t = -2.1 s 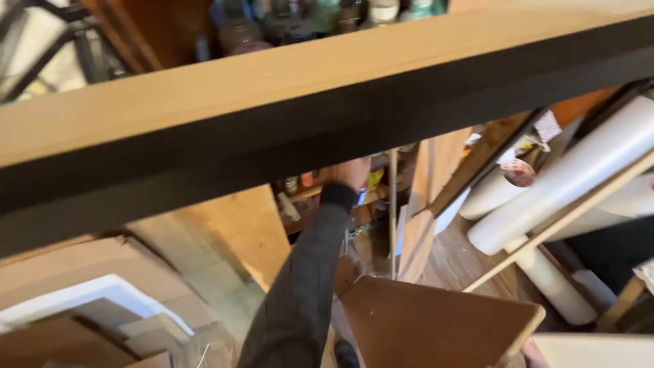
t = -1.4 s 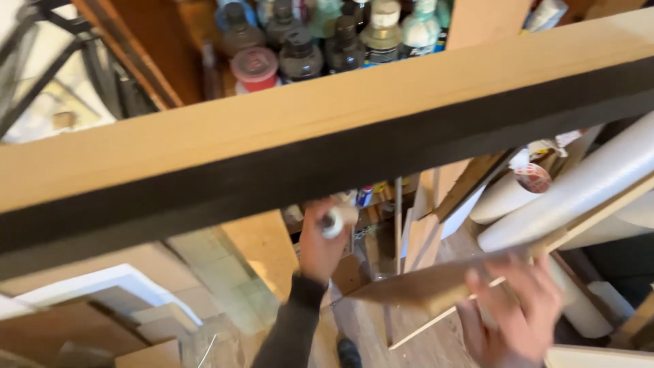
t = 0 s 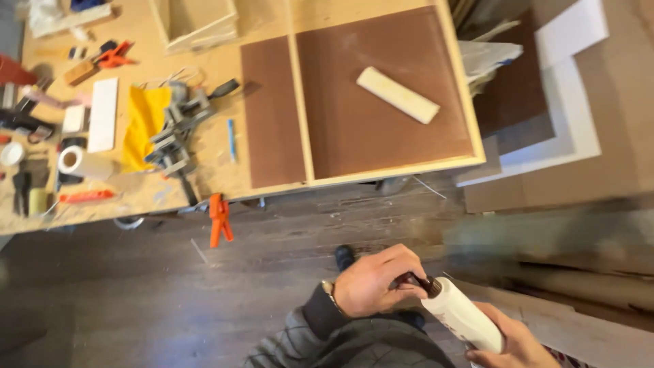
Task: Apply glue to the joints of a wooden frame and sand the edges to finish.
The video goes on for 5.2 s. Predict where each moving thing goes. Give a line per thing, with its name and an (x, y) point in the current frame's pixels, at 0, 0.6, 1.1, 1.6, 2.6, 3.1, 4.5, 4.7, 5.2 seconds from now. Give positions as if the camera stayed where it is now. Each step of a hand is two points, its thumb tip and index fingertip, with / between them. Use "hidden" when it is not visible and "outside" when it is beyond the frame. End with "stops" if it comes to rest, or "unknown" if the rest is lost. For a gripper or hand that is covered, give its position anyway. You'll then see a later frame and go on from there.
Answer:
white glue bottle: (460, 315) (467, 265) (480, 211) (547, 116) (500, 58) (496, 55) (463, 111) (453, 120) (374, 149)
light wooden frame: (380, 82) (380, 82) (380, 82) (429, 91) (430, 88) (429, 89) (425, 74) stops
small brown bottle cap: (405, 278) (383, 279) (408, 234) (389, 219) (360, 196) (361, 198) (376, 162) (375, 165) (355, 186)
left hand: (422, 287)/(421, 270) (369, 296)/(378, 271) (411, 244)/(396, 234) (386, 211)/(396, 224) (365, 198)/(366, 191) (367, 199)/(367, 194) (383, 159)/(378, 157) (387, 163)/(381, 160) (389, 148)/(356, 120)
right hand: (467, 353)/(460, 306) (525, 267)/(485, 239) (519, 213)/(479, 191) (578, 108)/(545, 101) (491, 51)/(500, 42) (482, 54)/(493, 43) (461, 103)/(460, 95) (451, 113)/(449, 106) (401, 141)/(383, 153)

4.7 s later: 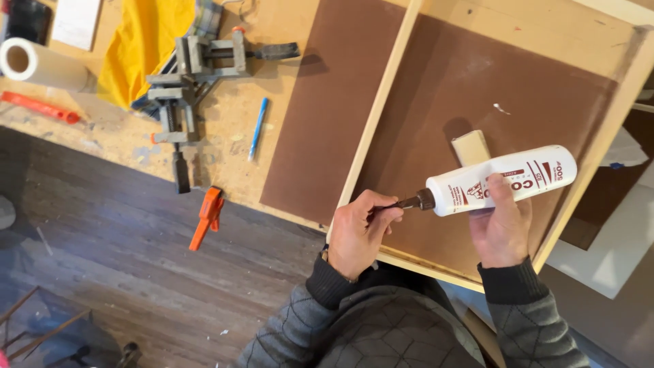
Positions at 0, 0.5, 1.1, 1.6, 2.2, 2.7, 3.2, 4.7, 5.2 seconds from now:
white glue bottle: (498, 181) (393, 183) outside outside outside hidden hidden hidden hidden
light wooden frame: (493, 133) (493, 133) (493, 133) (493, 133) (493, 133) (450, 194) (445, 215) (462, 186) (461, 180)
small brown bottle cap: (384, 209) (354, 223) hidden hidden hidden hidden hidden hidden hidden
left hand: (398, 213)/(393, 205) (406, 205)/(381, 157) (210, 4)/outside (270, 107)/(255, 94) (336, 192)/(332, 172) (445, 292)/(454, 262) (438, 280)/(437, 266) stops
right hand: (499, 179)/(502, 167) (427, 185)/(402, 186) (494, 149)/(519, 129) (482, 144)/(503, 119) (550, 231)/(544, 210) (513, 325)/(503, 299) (517, 322)/(508, 295) (505, 163)/(517, 142) (495, 136)/(499, 114)

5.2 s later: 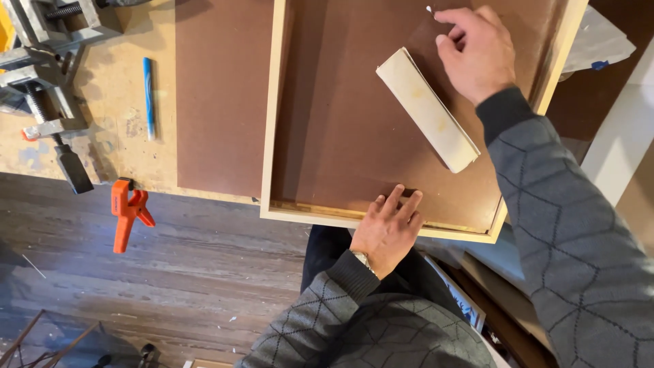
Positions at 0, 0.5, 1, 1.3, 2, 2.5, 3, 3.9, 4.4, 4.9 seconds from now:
light wooden frame: (409, 107) (379, 111) (365, 117) (362, 120) (373, 126) (359, 128) (356, 123) (355, 132) (360, 144) (365, 158)
left hand: (410, 230)/(411, 216) (404, 227)/(408, 211) (400, 228)/(405, 206) (401, 224)/(406, 203) (409, 226)/(410, 216) (411, 220)/(412, 210) (403, 217)/(400, 204) (402, 218)/(397, 204) (407, 234)/(403, 216) (405, 258)/(407, 244)
right hand: (444, 43)/(442, 15) (519, 208)/(513, 189) (490, 254)/(488, 227) (489, 261)/(492, 228) (501, 253)/(509, 220) (511, 244)/(524, 208) (505, 244)/(498, 215) (505, 242)/(488, 203) (523, 274)/(503, 241) (554, 267)/(538, 243)

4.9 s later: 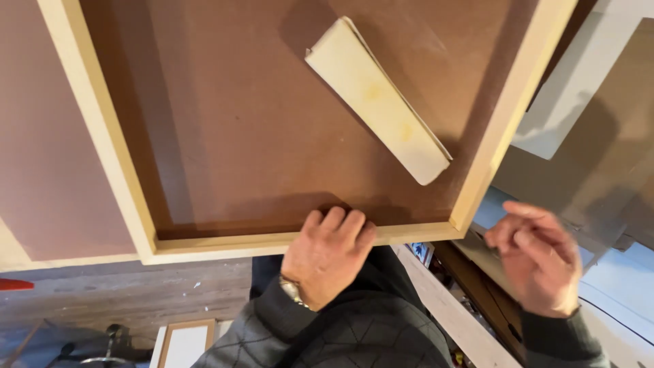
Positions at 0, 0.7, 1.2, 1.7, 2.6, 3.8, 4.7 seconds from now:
light wooden frame: (301, 118) (342, 90) (347, 89) (320, 105) (310, 113) (299, 107) (270, 112)
left hand: (360, 244)/(362, 227) (357, 253)/(358, 237) (360, 251)/(359, 236) (367, 225)/(362, 217) (362, 216)/(358, 204) (354, 212)/(351, 202) (342, 218)/(331, 204)
right hand: (524, 236)/(507, 209) (399, 21)/outside (463, 136)/(444, 118) (467, 203)/(442, 200) (472, 216)/(449, 205) (468, 182)/(479, 139) outside/(485, 329)

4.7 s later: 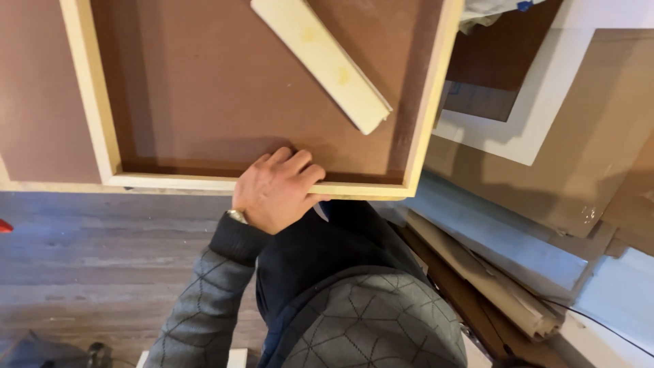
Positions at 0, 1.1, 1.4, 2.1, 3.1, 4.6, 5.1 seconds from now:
light wooden frame: (264, 90) (259, 81) (257, 77) (261, 76) (255, 72) (248, 65) (250, 26)
cream sanding block: (322, 59) (322, 59) (322, 59) (322, 59) (322, 59) (322, 59) (264, 3)
left hand: (325, 198)/(315, 183) (316, 184)/(303, 169) (313, 184)/(302, 170) (315, 183)/(297, 170) (312, 184)/(294, 168) (306, 182)/(288, 168) (287, 181)/(290, 166)
right hand: (504, 324)/(445, 282) (416, 212)/(401, 176) (403, 211)/(396, 175) (375, 131)/(424, 60) (397, 179)/(461, 118) (416, 186)/(430, 169) (286, 67)/outside

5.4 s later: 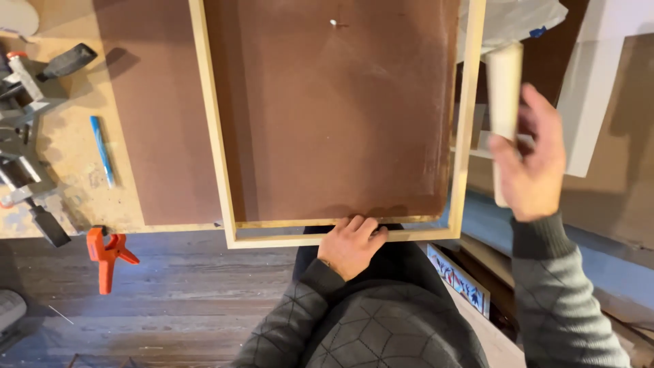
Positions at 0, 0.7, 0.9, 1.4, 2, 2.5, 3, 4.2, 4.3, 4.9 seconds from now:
light wooden frame: (339, 112) (336, 91) (328, 88) (316, 95) (322, 125) (325, 132) (333, 136) (340, 137) (340, 135) (341, 140)
cream sanding block: (505, 123) (457, 182) (457, 188) (462, 124) (462, 115) (455, 197) (463, 173) (473, 161) (441, 195) (469, 158)
left hand: (375, 244)/(383, 230) (396, 217)/(414, 163) (390, 216)/(412, 161) (387, 227)/(407, 170) (383, 220)/(401, 161) (386, 218)/(404, 157) (394, 220)/(406, 160) (399, 217)/(410, 153) stops
right hand: (486, 142)/(515, 96) (468, 185)/(472, 158) (468, 175)/(474, 147) (470, 137)/(479, 109) (459, 162)/(469, 134) (456, 216)/(459, 193) (466, 214)/(464, 193) (474, 203)/(473, 182) (467, 223)/(465, 202) (469, 206)/(471, 184)

